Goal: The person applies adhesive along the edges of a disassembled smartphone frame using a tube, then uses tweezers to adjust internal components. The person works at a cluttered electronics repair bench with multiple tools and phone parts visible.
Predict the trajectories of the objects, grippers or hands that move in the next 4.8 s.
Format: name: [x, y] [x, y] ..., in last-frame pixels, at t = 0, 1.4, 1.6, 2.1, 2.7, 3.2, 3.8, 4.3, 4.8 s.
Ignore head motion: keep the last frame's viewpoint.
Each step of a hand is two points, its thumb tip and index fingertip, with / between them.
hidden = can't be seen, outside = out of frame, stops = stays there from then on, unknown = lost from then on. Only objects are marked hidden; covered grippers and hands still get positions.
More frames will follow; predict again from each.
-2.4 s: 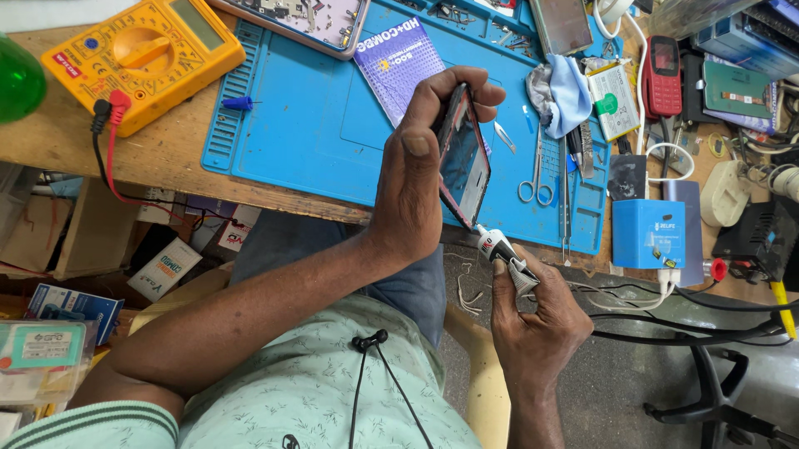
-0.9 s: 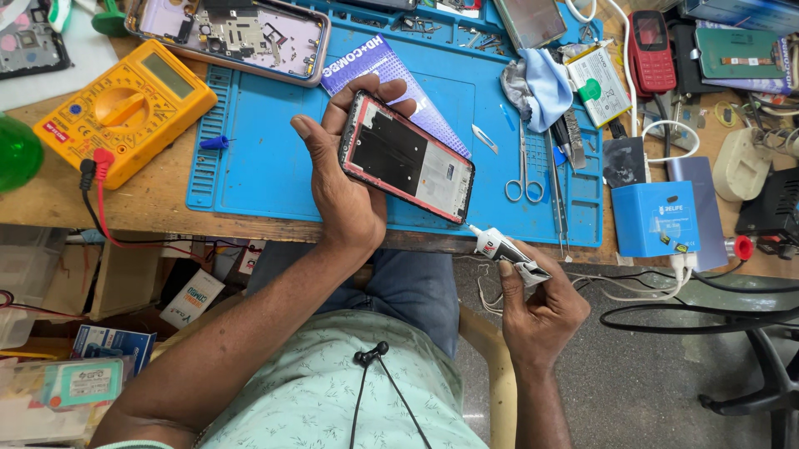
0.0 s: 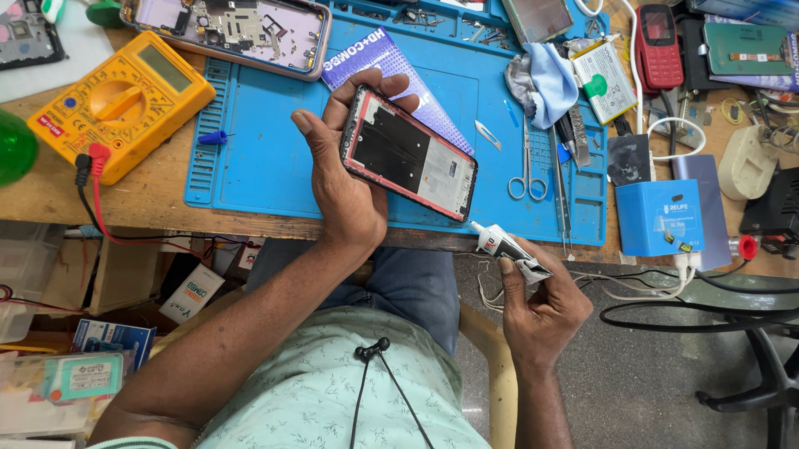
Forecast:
red-edged smartphone frame: [409, 155] [411, 107] stops
black and white adhesive tube: [511, 252] [403, 241] [549, 256] [571, 276] [613, 224] [598, 254] [425, 225] [303, 191] [391, 267]
crumpled grey-white rag: [519, 80] [519, 80] [519, 80] [543, 67] [592, 175] [555, 209] [392, 186] [266, 157] [353, 226]
light blue cloth: [551, 84] [551, 84] [551, 84] [551, 84] [604, 67] [568, 54] [503, 84] [647, 10] [647, 10]
right hand: [504, 261]/[522, 243] [425, 253]/[419, 233] [564, 270]/[552, 242] [589, 296]/[579, 259] [632, 241]/[620, 216] [599, 271]/[613, 244] [546, 116]/[548, 68] [586, 102]/[617, 21] [392, 283]/[399, 233]

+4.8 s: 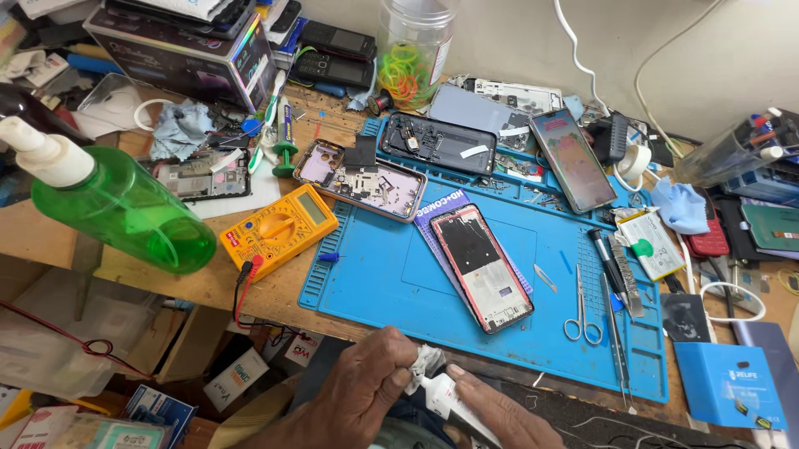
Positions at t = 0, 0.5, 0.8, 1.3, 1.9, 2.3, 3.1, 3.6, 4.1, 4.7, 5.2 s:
black and white adhesive tube: [454, 407] [576, 361] [585, 348] [573, 331] [573, 274] [493, 235] [468, 232] stops
crumpled grey-white rag: [424, 363] [351, 212] [342, 174] [331, 196] stops
left hand: [403, 356]/[410, 356] [349, 229]/[336, 224] [359, 234]/[366, 198] [416, 239]/[428, 178] [390, 245]/[393, 197] [392, 253]/[392, 210] [389, 261]/[391, 210] stops
right hand: [452, 421]/[464, 378] [570, 374]/[582, 346] [588, 353]/[595, 328] [582, 339]/[582, 318] [562, 284]/[576, 260] [484, 241]/[496, 219] [458, 239]/[467, 219] stops

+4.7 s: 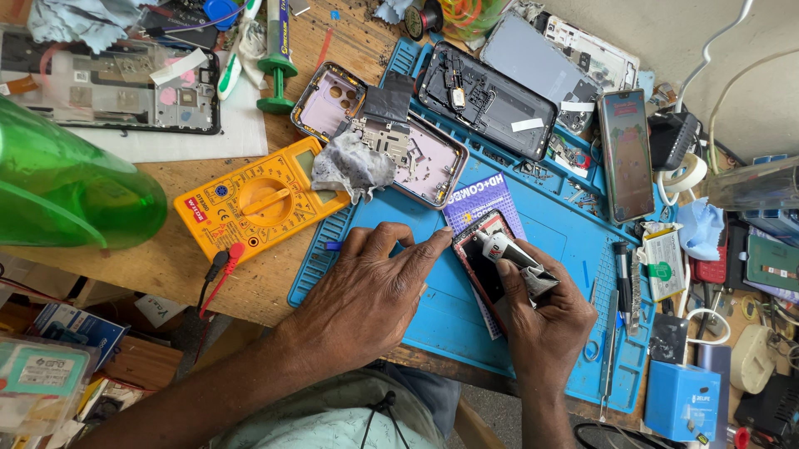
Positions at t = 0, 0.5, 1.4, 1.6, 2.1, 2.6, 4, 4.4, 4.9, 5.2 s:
black and white adhesive tube: [517, 262] [517, 262] [542, 359] [536, 335] [515, 332] [451, 365] [527, 251] stops
crumpled grey-white rag: [351, 166] [351, 166] [383, 180] [370, 163] [356, 148] [397, 324] [336, 250] stops
pink phone housing with internal parts: [380, 135] [380, 135] [380, 135] [380, 135] [401, 138] [387, 132] stops
left hand: [418, 291]/[442, 230] [418, 292]/[442, 230] [348, 182]/[367, 173] [349, 163]/[359, 150] [341, 171]/[359, 156] [387, 318]/[392, 315] [332, 244]/[350, 240] stops
right hand: [503, 265]/[519, 246] [504, 265]/[521, 244] [540, 357]/[545, 332] [532, 346]/[537, 317] [503, 343]/[515, 310] [441, 375]/[466, 335] [510, 255]/[528, 232] stops

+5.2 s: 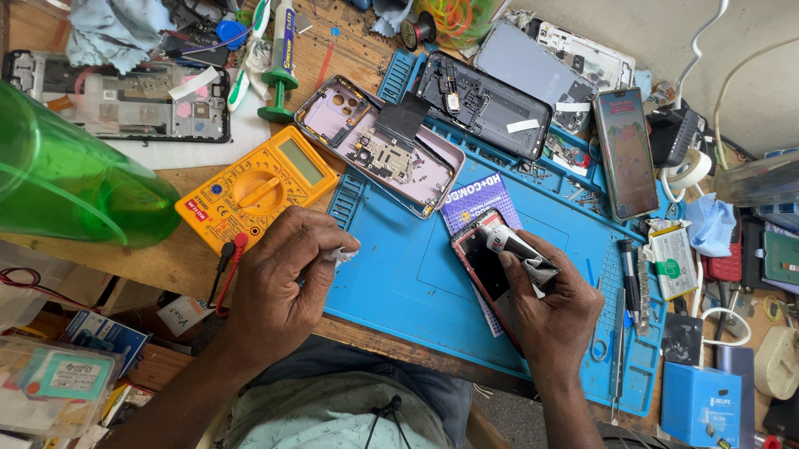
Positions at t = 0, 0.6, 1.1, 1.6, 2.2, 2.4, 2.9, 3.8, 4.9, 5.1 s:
black and white adhesive tube: [521, 253] [524, 257] [500, 377] [497, 387] [579, 348] [568, 344] [247, 414] [294, 374] stops
small blue tube cap: [336, 269] [336, 269] [336, 269] [336, 269] [336, 269] [336, 269] [336, 269] [361, 311] [359, 324] [357, 325]
crumpled grey-white rag: [338, 254] [344, 254] [445, 358] outside [313, 59] [289, 81] [193, 171] stops
left hand: [334, 250]/[348, 246] [337, 248]/[352, 240] [418, 348]/[439, 328] [427, 425]/[443, 428] [276, 71]/[301, 61] [244, 121]/[277, 67] [236, 442]/[292, 357] [302, 410]/[320, 336] [307, 417]/[323, 343] [306, 416]/[323, 339]
right hand: [504, 259]/[521, 236] [510, 263]/[527, 236] [488, 381]/[509, 341] [499, 372]/[507, 348] [563, 319]/[572, 305] [576, 353]/[575, 320] [377, 293]/[372, 272] [371, 318]/[362, 284] [378, 318]/[368, 301] [376, 320]/[367, 300]

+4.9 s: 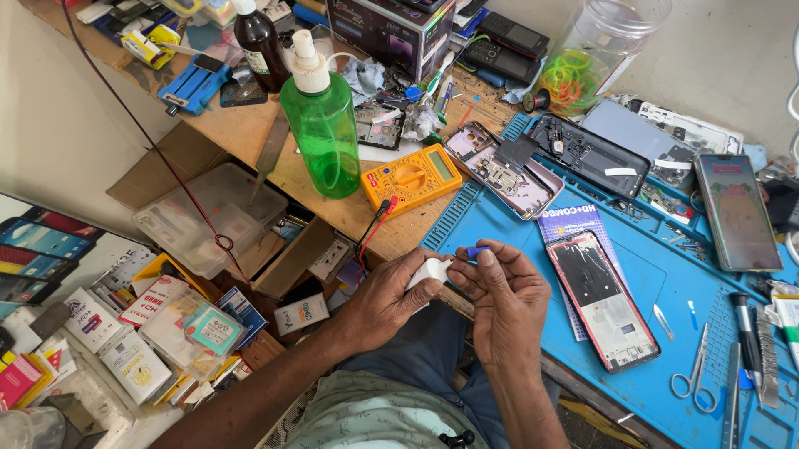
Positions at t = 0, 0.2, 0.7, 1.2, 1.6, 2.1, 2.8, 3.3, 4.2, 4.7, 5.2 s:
black and white adhesive tube: [427, 274] [428, 273] [427, 274] [427, 273] [427, 272] [427, 273] [427, 274] [437, 287] [489, 202] [508, 112] [508, 112]
small blue tube cap: [474, 253] [472, 255] [471, 255] [473, 255] [474, 255] [474, 256] [475, 258] [474, 281] hidden hidden [549, 128]
purple HD+ Combo packet: [573, 239] [573, 239] [573, 239] [573, 239] [573, 239] [573, 239] [573, 239] [573, 239] [573, 239] [573, 239] [596, 248]
left hand: [439, 283]/[443, 271] [438, 282]/[445, 268] [438, 282]/[444, 268] [438, 282]/[444, 270] [437, 282]/[443, 269] [437, 282]/[444, 270] [439, 284]/[444, 271] [456, 305]/[452, 279] [493, 225]/[495, 194] [533, 198]/[564, 158] [541, 237]/[594, 202]
right hand: [488, 255]/[481, 245] [486, 256]/[480, 247] [483, 257]/[477, 248] [484, 256]/[480, 247] [485, 257]/[481, 247] [483, 258]/[479, 248] [484, 259]/[479, 250] [479, 284]/[476, 271] [611, 340]/[682, 298] [610, 366]/[714, 318] [571, 344]/[678, 304]

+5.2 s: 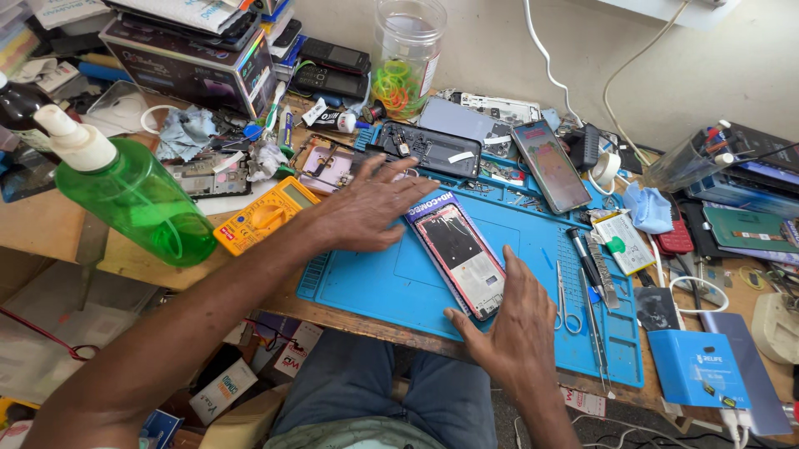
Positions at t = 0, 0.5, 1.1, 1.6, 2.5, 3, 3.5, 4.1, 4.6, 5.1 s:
red-edged smartphone frame: [464, 261] [481, 274] [470, 284] stops
purple HD+ Combo packet: [441, 222] [457, 254] [444, 276] stops
small thin metal blade tool: hidden hidden hidden hidden hidden [524, 259] [514, 249] [469, 305] [535, 346] [539, 329]
left hand: [399, 226]/[431, 181] [419, 240]/[426, 196] [397, 297]/[405, 240] [388, 300]/[392, 245] [371, 286]/[370, 246] [374, 290]/[371, 249] [377, 285]/[375, 245] [449, 323]/[452, 293] [432, 308]/[435, 241] [405, 296]/[413, 198]
right hand: [450, 314]/[513, 248] [506, 325]/[520, 237] [550, 265]/[546, 253] [556, 254]/[547, 234] [554, 275]/[545, 248] [538, 260]/[530, 244] [528, 249]/[523, 243] [501, 327]/[491, 309] [542, 349]/[542, 337] [541, 332]/[545, 328]

